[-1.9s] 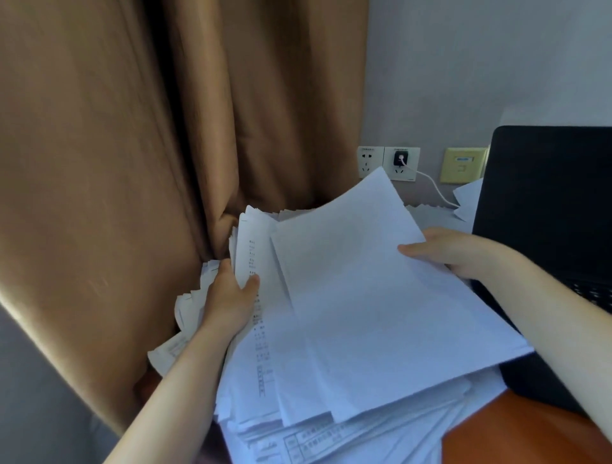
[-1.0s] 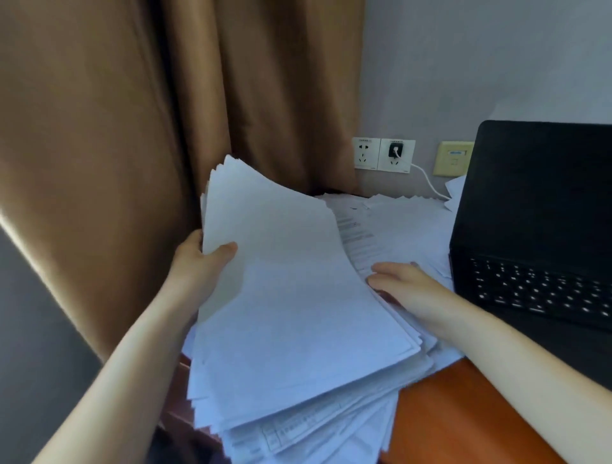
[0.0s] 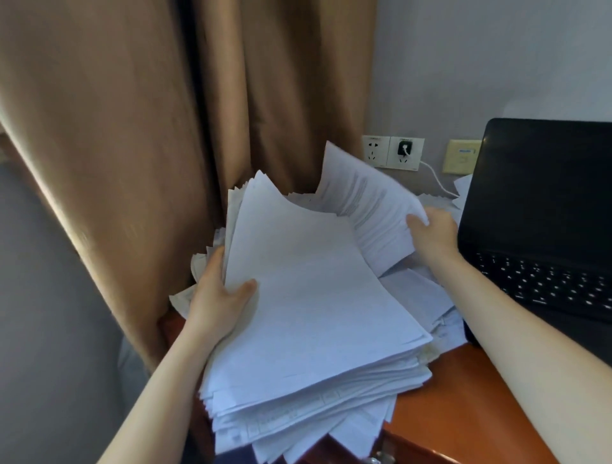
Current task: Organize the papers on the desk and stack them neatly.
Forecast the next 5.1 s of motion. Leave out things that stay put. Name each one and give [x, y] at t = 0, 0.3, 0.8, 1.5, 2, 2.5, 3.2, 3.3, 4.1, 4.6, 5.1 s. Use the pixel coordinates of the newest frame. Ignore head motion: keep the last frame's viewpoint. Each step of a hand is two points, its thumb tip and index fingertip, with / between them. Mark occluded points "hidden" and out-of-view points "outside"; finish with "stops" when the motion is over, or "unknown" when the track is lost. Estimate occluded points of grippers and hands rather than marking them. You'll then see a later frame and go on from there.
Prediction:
thick stack of white papers: [301, 320] [300, 321] [303, 338] [301, 326] [304, 320] [302, 322] [295, 324] [299, 327] [305, 325] [302, 322] [301, 327]
blank white sheets: [301, 297] [300, 302] [303, 369] hidden hidden hidden hidden hidden hidden hidden hidden
printed text sheet with QR code: [371, 209] [413, 171] [310, 284] [299, 295] [298, 294] [298, 294] [291, 296] [293, 302] hidden hidden hidden
blank white sheets: hidden hidden [415, 243] [404, 258] [410, 257] [416, 258] [432, 210] [388, 219] [305, 296] [301, 298] [294, 312]
sheet printed with a dense table: hidden hidden hidden hidden hidden hidden hidden hidden [405, 269] [415, 253] [382, 237]
left hand: [255, 276]/[240, 243] [252, 277]/[236, 250] [237, 254]/[227, 256] [245, 274]/[230, 257] [241, 270]/[222, 250] [243, 274]/[228, 256] [244, 276]/[228, 257] [240, 274]/[227, 258] [245, 275]/[225, 258] [240, 274]/[228, 258] [237, 273]/[223, 259]
right hand: [416, 216]/[408, 221] [469, 207]/[461, 197] [367, 304]/[361, 263] [390, 273]/[394, 272] [446, 241]/[458, 259] [441, 264]/[439, 266] [500, 237]/[493, 229] [456, 240]/[452, 230] [421, 272]/[432, 267] [479, 244]/[477, 250] [431, 251]/[422, 241]

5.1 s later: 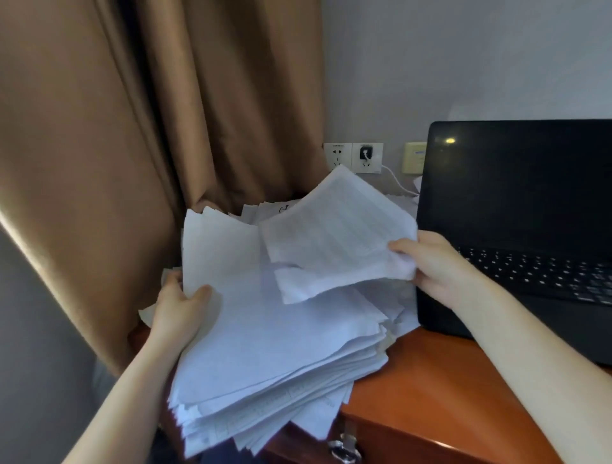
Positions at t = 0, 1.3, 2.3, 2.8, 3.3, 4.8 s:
thick stack of white papers: [273, 330] [272, 320] [268, 318] [274, 326] [232, 308] [276, 291]
sheet printed with a dense table: [339, 237] [270, 306] [267, 301] [272, 310] [222, 287] [276, 279]
blank white sheets: hidden [354, 234] [349, 243] [336, 253] [336, 253] [350, 223]
left hand: [206, 283]/[192, 271] [206, 277]/[192, 263] [206, 276]/[194, 265] [220, 292]/[206, 274] [160, 281]/[167, 219] [227, 276]/[226, 245]
right hand: [384, 246]/[376, 238] [342, 285]/[351, 286] [374, 246]/[371, 243] [338, 279]/[322, 288] [335, 364]/[312, 323] [378, 239]/[370, 238]

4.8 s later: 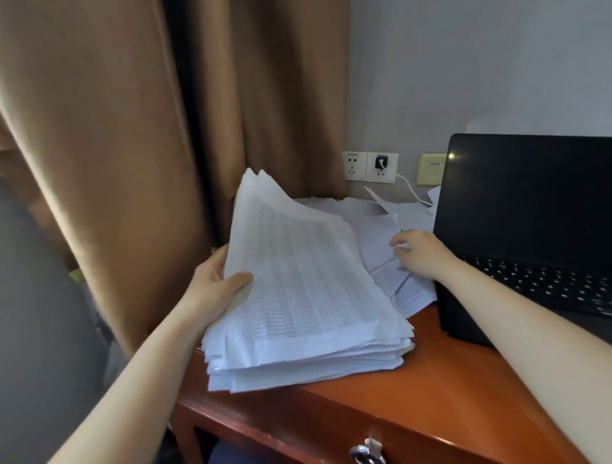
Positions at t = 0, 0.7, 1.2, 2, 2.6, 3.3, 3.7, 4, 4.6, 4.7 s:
thick stack of white papers: [298, 292] [301, 316] [300, 316] [302, 312] [294, 313] [297, 323] [298, 315] [296, 314] [302, 315] [303, 314]
sheet printed with a dense table: [298, 279] [301, 304] [299, 305] [302, 305] [296, 303] [283, 357] [303, 373] [301, 374] [306, 382] [304, 382]
blank white sheets: [368, 230] [336, 218] [334, 221] [333, 217] [363, 194] [330, 269] [305, 293] [297, 297] [300, 303] [301, 303]
printed text sheet with QR code: hidden hidden hidden hidden [289, 211] [289, 211] [289, 211] [289, 211] [332, 213] [333, 209]
left hand: [251, 275]/[251, 244] [255, 261]/[233, 251] [254, 264]/[233, 248] [256, 265]/[233, 248] [251, 266]/[236, 252] [231, 250]/[233, 255] [249, 251]/[245, 262] [254, 260]/[242, 259] [249, 263]/[237, 255] [249, 263]/[238, 254]
right hand: [397, 246]/[389, 245] [360, 245]/[389, 237] [360, 243]/[384, 238] [368, 235]/[381, 222] [424, 182]/[421, 184] [389, 267]/[381, 256] [370, 287]/[365, 265] [368, 252]/[362, 248] [371, 231]/[370, 231] [375, 221]/[373, 227]

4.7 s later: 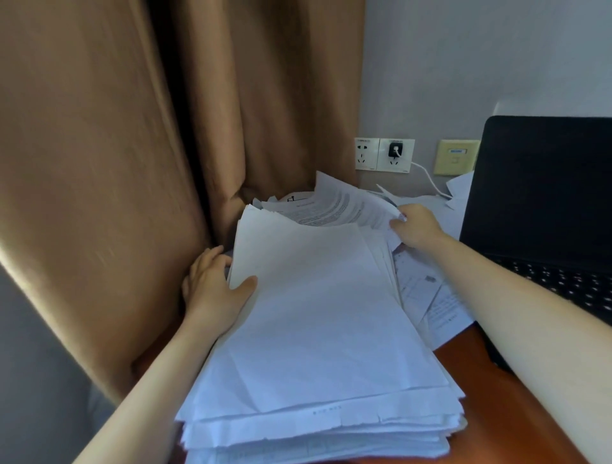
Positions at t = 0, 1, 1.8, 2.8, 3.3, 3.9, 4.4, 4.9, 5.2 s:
thick stack of white papers: [316, 330] [309, 337] [314, 340] [310, 338] [320, 333] [337, 274] [375, 197] [384, 203] [372, 187]
blank white sheets: [314, 318] [339, 397] hidden hidden hidden hidden hidden hidden hidden
printed text sheet with QR code: [346, 206] [321, 309] [312, 326] [306, 323] hidden hidden hidden hidden hidden
printed text sheet with QR code: hidden [344, 213] [334, 213] [373, 219] [320, 333] [333, 285] [364, 222] [371, 222] [360, 207]
left hand: [252, 273]/[238, 261] [243, 253]/[243, 261] [251, 274]/[241, 254] [248, 268]/[241, 261] [263, 272]/[259, 262] [280, 210]/[270, 173] [300, 86]/[238, 47] [353, 42]/[314, 3] [321, 27]/outside
right hand: [395, 219]/[393, 226] [404, 320]/[386, 302] [382, 229]/[395, 234] [452, 229]/[441, 209] [387, 296]/[384, 271] [403, 220]/[396, 209] [466, 110]/[481, 62] [437, 80]/[436, 59] [445, 63]/[439, 38]

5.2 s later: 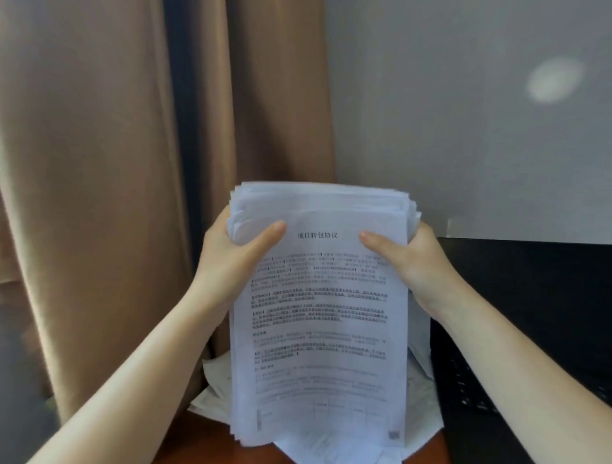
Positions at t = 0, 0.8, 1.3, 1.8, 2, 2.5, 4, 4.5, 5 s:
thick stack of white papers: [320, 311] [319, 321] [318, 323] [321, 276] [324, 310] [324, 306] [325, 311] [324, 313] [319, 314]
printed text sheet with QR code: [320, 320] [319, 323] [318, 328] [321, 281] [324, 314] [324, 310] [325, 312] [324, 315] [319, 317]
left hand: [281, 220]/[270, 201] [222, 187]/[240, 188] [224, 163]/[230, 185] [294, 212]/[282, 200] [279, 218]/[275, 218] [266, 181]/[268, 211] [262, 191]/[253, 215] [240, 199]/[244, 216] [269, 226]/[253, 230]
right hand: [361, 232]/[358, 217] [358, 189]/[360, 193] [360, 251]/[359, 244] [350, 216]/[354, 209] [370, 204]/[363, 203] [377, 180]/[377, 196] [372, 195]/[367, 196] [381, 191]/[376, 183] [358, 273]/[358, 264]

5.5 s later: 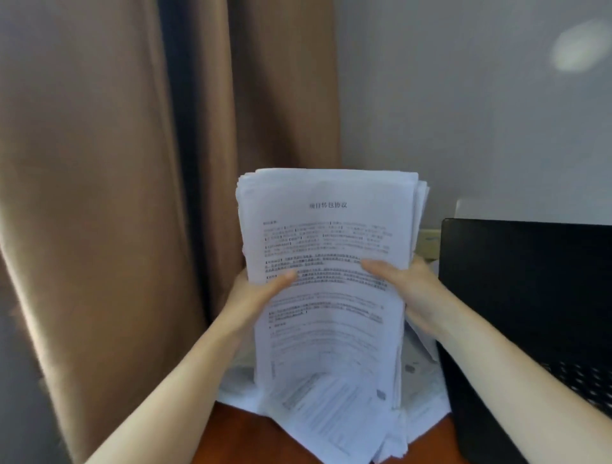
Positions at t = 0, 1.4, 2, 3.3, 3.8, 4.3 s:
thick stack of white papers: [330, 287] [246, 377] [228, 333] [215, 323] [218, 321] [226, 328]
printed text sheet with QR code: [327, 287] [245, 375] hidden hidden hidden hidden
messy pile of loose papers: [354, 411] [354, 411] [327, 407] [320, 357] [321, 338] [329, 318]
left hand: [304, 273]/[295, 256] outside/[247, 427] [169, 377]/[144, 422] [145, 380]/[137, 413] [149, 377]/[135, 421] [152, 396]/[152, 409]
right hand: [357, 263]/[356, 249] [298, 373]/[300, 364] [253, 440]/[275, 360] [271, 389]/[301, 355] [303, 354]/[296, 349] [342, 306]/[343, 301]

